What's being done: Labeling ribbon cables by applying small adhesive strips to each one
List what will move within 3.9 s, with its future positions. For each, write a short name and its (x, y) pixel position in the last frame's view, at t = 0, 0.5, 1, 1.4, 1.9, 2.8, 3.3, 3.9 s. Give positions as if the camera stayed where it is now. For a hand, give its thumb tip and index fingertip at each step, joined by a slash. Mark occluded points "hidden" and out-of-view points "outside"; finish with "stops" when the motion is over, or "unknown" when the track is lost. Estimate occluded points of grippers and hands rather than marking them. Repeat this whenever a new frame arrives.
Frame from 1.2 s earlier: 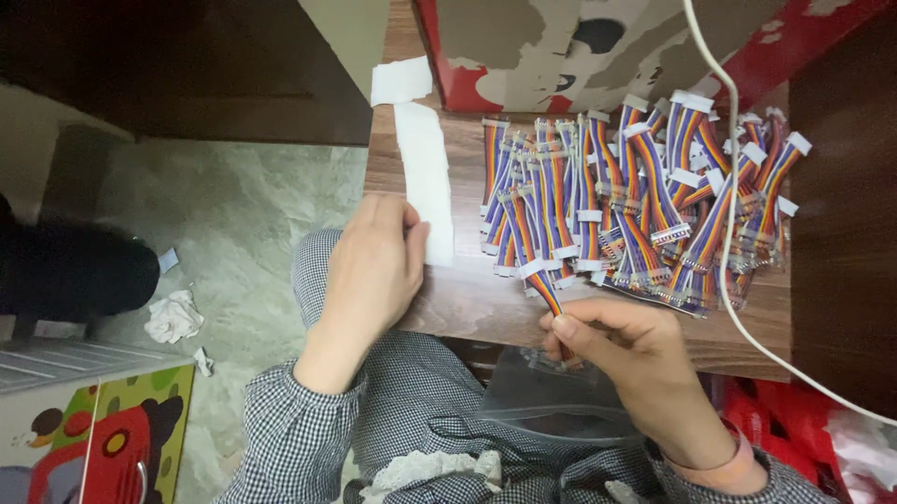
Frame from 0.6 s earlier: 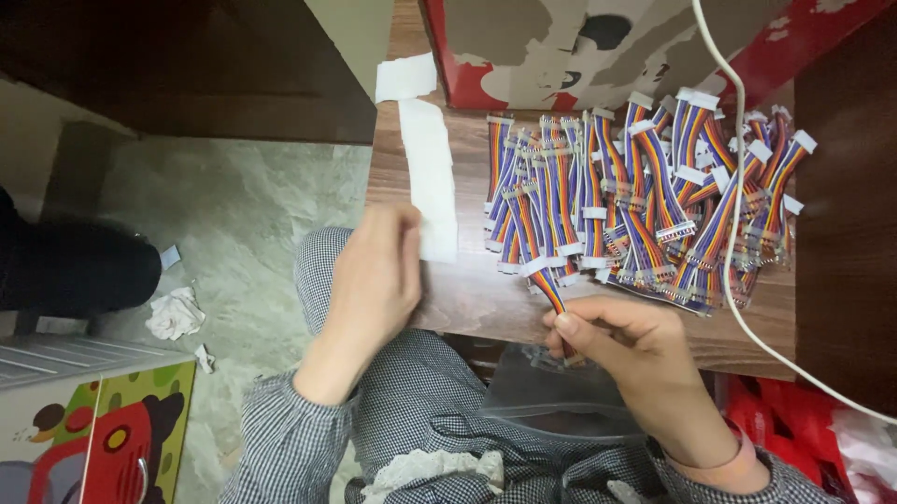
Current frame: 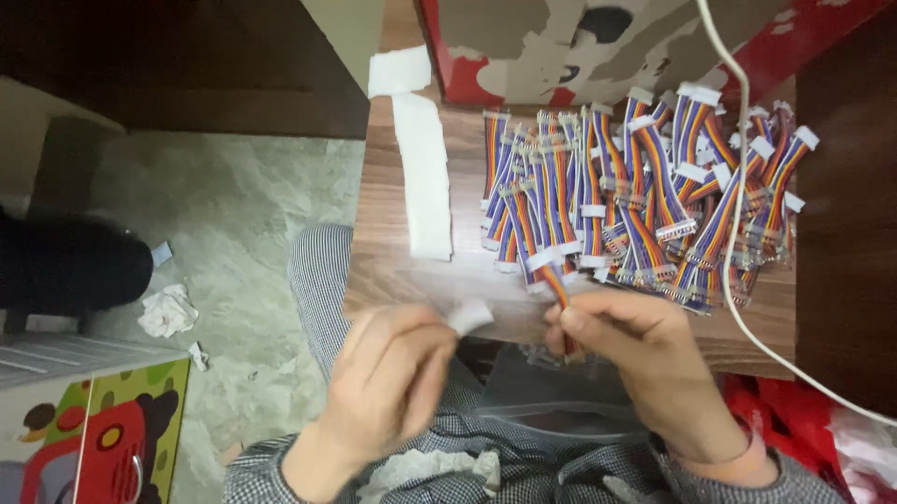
rainbow ribbon cable: (559, 291) (587, 303) (554, 291) (540, 287) (507, 337) (516, 376) (556, 373) (548, 361)
small white adhesive strip: (469, 316) (525, 325) (548, 317) (529, 305) (546, 330) (549, 374) (563, 373) (567, 360)
left hand: (447, 347)/(448, 333) (521, 340)/(526, 341) (569, 333)/(555, 337) (561, 318)/(534, 331) (539, 376)/(547, 364) (546, 383)/(551, 368) (554, 380)/(561, 360) (576, 378)/(565, 361)
right hand: (567, 321)/(548, 318) (604, 323)/(561, 325) (573, 351)/(554, 316) (572, 352)/(563, 328) (575, 382)/(562, 366) (583, 396)/(577, 376) (589, 385)/(569, 365) (591, 367)/(585, 347)

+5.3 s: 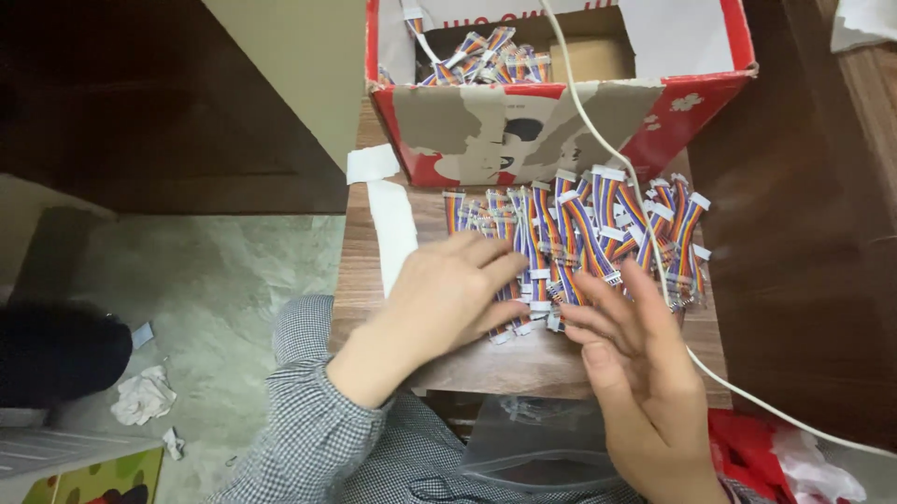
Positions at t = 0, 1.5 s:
left hand: (515, 308)/(519, 257) (499, 330)/(518, 306)
right hand: (589, 356)/(623, 269) (518, 400)/(492, 408)

